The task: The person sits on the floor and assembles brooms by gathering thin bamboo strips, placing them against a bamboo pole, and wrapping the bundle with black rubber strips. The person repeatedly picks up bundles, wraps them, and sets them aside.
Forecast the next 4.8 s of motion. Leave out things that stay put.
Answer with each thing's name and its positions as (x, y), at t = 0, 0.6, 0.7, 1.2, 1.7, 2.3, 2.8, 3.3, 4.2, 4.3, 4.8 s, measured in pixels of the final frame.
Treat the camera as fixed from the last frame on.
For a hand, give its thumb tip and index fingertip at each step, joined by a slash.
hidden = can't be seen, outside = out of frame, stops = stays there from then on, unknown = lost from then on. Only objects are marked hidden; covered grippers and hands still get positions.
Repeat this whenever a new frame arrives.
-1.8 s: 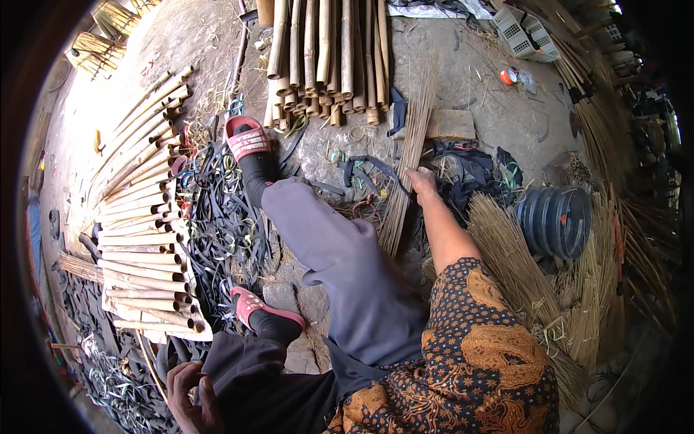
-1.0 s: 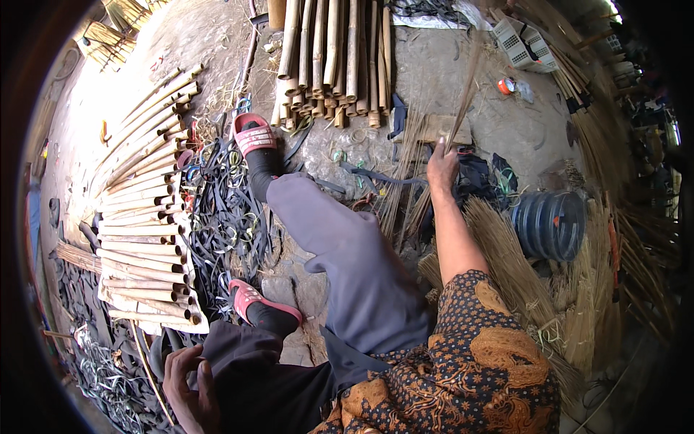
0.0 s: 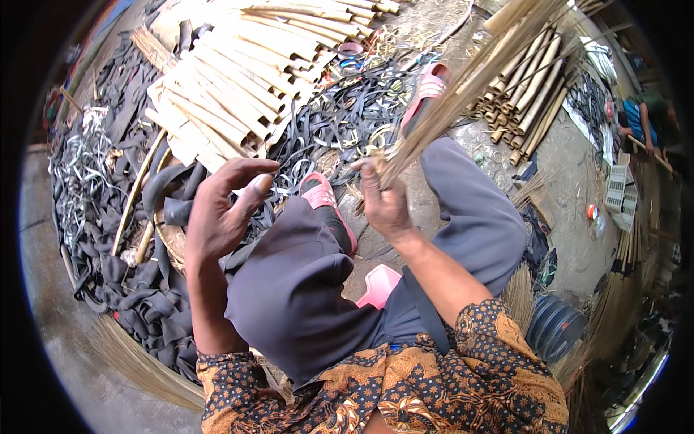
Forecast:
bundle of thin bamboo strips: (461, 92) (175, 173) (180, 164) (170, 169) (163, 170) (164, 190) (168, 174) (277, 51) (215, 109) (207, 116) (306, 33)
pale bamboo pole: hidden (238, 63) (238, 63) (238, 63) (238, 63) (238, 63) (238, 63) (238, 63) (233, 99) (231, 100) (193, 129)
left hand: (266, 181)/(273, 171) (193, 153)/(214, 146) (201, 151)/(228, 139) (223, 148)/(245, 158) (213, 152)/(233, 157) (213, 161)/(236, 168) (239, 152)/(263, 165) (253, 177)/(270, 183) (233, 139)/(258, 140) (249, 138)/(257, 146) (229, 163)/(223, 167)
right hand: (365, 168)/(353, 170) (308, 181)/(305, 173) (304, 181)/(302, 173) (269, 133)/(270, 136) (268, 180)/(272, 174) (255, 163)/(256, 151) (264, 181)/(266, 175) (299, 103)/(308, 104) (250, 162)/(257, 171) (252, 169)/(258, 176) (311, 88)/(315, 95)

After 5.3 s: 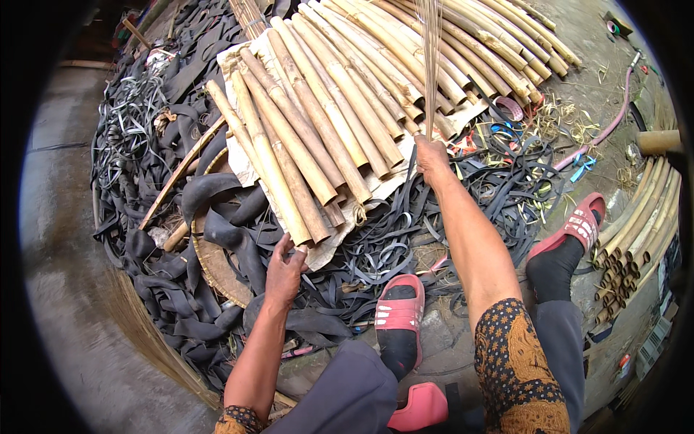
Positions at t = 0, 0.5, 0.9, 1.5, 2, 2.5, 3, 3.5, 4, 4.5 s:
bundle of thin bamboo strips: (430, 54) (451, 55) (494, 79) (594, 209) (616, 224) (607, 210) (586, 174) (206, 273) (205, 308) (220, 292)
tan bamboo pole: (371, 74) (373, 72) (387, 101) (369, 184) (448, 262) (420, 242) (408, 255) (393, 279) (403, 277) (448, 248)
left hand: (304, 246)/(291, 235) (306, 265)/(303, 260) (348, 273)/(356, 278) (387, 293)/(374, 287) (365, 333)/(360, 317) (324, 299)/(316, 280) (270, 257)/(286, 249) (255, 310)/(272, 245) (296, 267)/(281, 242) (302, 283)/(295, 257)
right hand: (416, 132)/(417, 147) (414, 114)/(417, 123) (431, 151)/(427, 168) (506, 298)/(490, 298) (549, 284)/(533, 284) (540, 281)/(527, 281) (517, 273)/(503, 271) (329, 271)/(314, 249) (318, 283)/(309, 257) (321, 265)/(321, 262)

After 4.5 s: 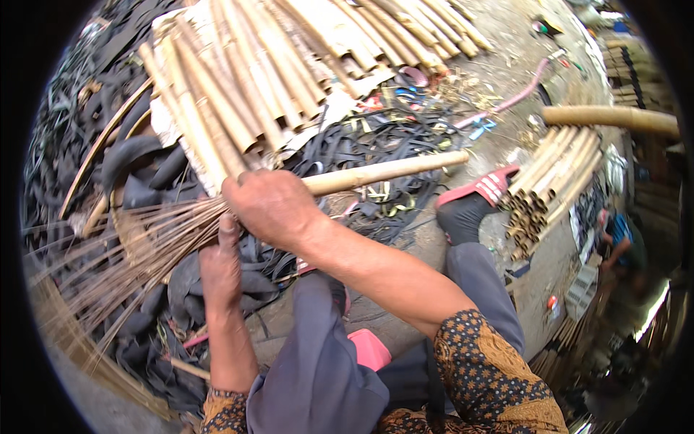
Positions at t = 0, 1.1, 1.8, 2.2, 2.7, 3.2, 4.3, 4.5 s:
bundle of thin bamboo strips: (152, 239) (347, 252) (349, 255) (352, 250) (347, 253) (351, 252) (224, 353) (225, 352)
tan bamboo pole: (363, 175) (418, 188) stops
left hand: (234, 212)/(222, 196) (359, 268)/(348, 272) (353, 269)/(339, 261) (354, 269)/(345, 264) (354, 267)/(344, 258) (356, 269)/(346, 262) (351, 266)/(338, 260) (351, 266)/(339, 262)
right hand: (248, 199)/(248, 196) (360, 242)/(351, 248) (354, 231)/(350, 232) (372, 239)/(374, 235) (359, 242)/(357, 238) (374, 247)/(357, 249) (337, 186)/(337, 185) (307, 186)/(305, 177)

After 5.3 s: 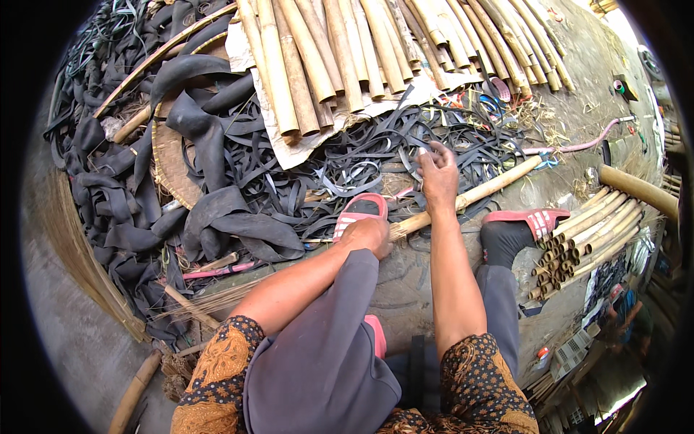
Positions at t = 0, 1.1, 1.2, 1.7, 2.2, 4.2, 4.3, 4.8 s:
bundle of thin bamboo strips: (233, 293) (238, 290) (238, 292) (264, 272) (260, 279) (238, 288) (236, 288) (317, 281)
black rubber strip: (418, 144) (441, 174) (474, 204) (494, 267) (395, 234) (405, 245) stops
left hand: (388, 249)/(376, 240) (386, 248)/(375, 240) (387, 247)/(376, 238) (373, 234)/(372, 229) (385, 206)/(371, 227) (381, 246)/(380, 239) (385, 244)/(381, 239) (399, 255)/(395, 253)
right hand: (426, 148)/(427, 145) (500, 193)/(494, 191) (537, 224)/(530, 224) (538, 300)/(528, 286) (403, 224)/(396, 238) (424, 262)/(416, 268) (418, 264)/(411, 273) (412, 269)/(405, 262)

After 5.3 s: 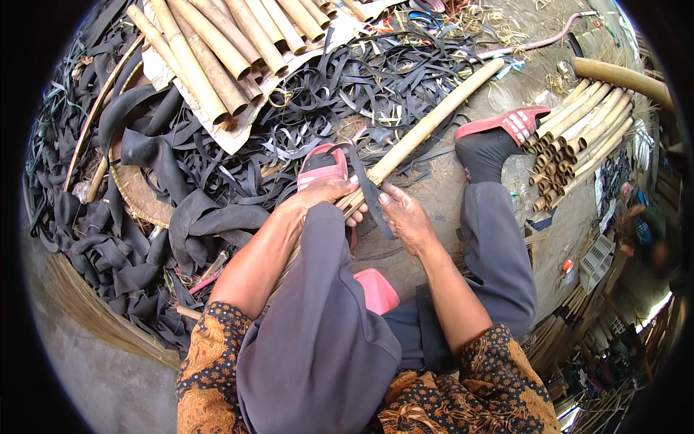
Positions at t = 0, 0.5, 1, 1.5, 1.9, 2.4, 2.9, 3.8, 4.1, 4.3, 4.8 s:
bundle of thin bamboo strips: (291, 260) (309, 241) (330, 220) (352, 197) (355, 188) (225, 290) (231, 284) (228, 286) (294, 255) (352, 191) (298, 249)
tan bamboo pole: (434, 119) (434, 121) (432, 119) (468, 111) (451, 119) (434, 117) (430, 122) (426, 116) (430, 98) (465, 120) (446, 126)
black rubber strip: (368, 191) (361, 191) (363, 195) (370, 197) (363, 181) (344, 162) (361, 182) (362, 186) (362, 199) (373, 197) (361, 184)
left hand: (353, 182)/(363, 197) (362, 218)/(359, 196) (354, 202)/(343, 196) (371, 220)/(369, 216) (374, 203)/(361, 191) (358, 202)/(348, 181) (360, 200)/(346, 181) (348, 190)/(335, 183) (350, 189)/(341, 185) (362, 214)/(362, 208) (371, 206)/(354, 199)
right hand: (381, 194)/(375, 188) (371, 185)/(366, 189) (371, 195)/(364, 204) (390, 210)/(392, 210) (388, 177)/(388, 171) (344, 163)/(352, 178) (438, 201)/(419, 196) (373, 195)/(367, 206) (388, 237)/(388, 246) (392, 221)/(392, 226) (422, 165)/(429, 158)

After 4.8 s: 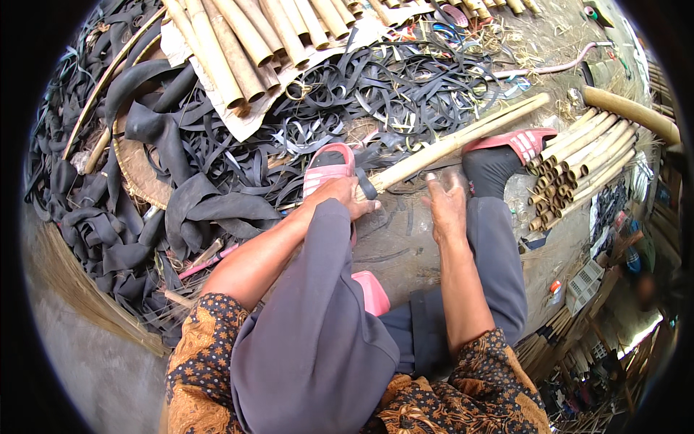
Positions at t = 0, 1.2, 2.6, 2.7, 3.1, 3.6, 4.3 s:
bundle of thin bamboo strips: (298, 244) (240, 247) (237, 249) (238, 249) (238, 254) (298, 248) (233, 248)
tan bamboo pole: (458, 139) (451, 136) (462, 140) (457, 137) (451, 134) (496, 147) (462, 139)
black rubber strip: (368, 187) (360, 181) (359, 152) (382, 189) (368, 201) (379, 202) (364, 158)
left hand: (376, 209)/(359, 200) (348, 189)/(341, 178) (367, 201)/(353, 182) (364, 200)/(352, 181) (350, 191)/(345, 185) (380, 230)/(375, 218) (360, 198)/(354, 180)
right hand: (430, 174)/(436, 168) (359, 198)/(358, 211) (355, 153)/(359, 170) (365, 164)/(360, 175) (384, 239)/(382, 256) (408, 228)/(408, 232) (371, 140)/(363, 166)

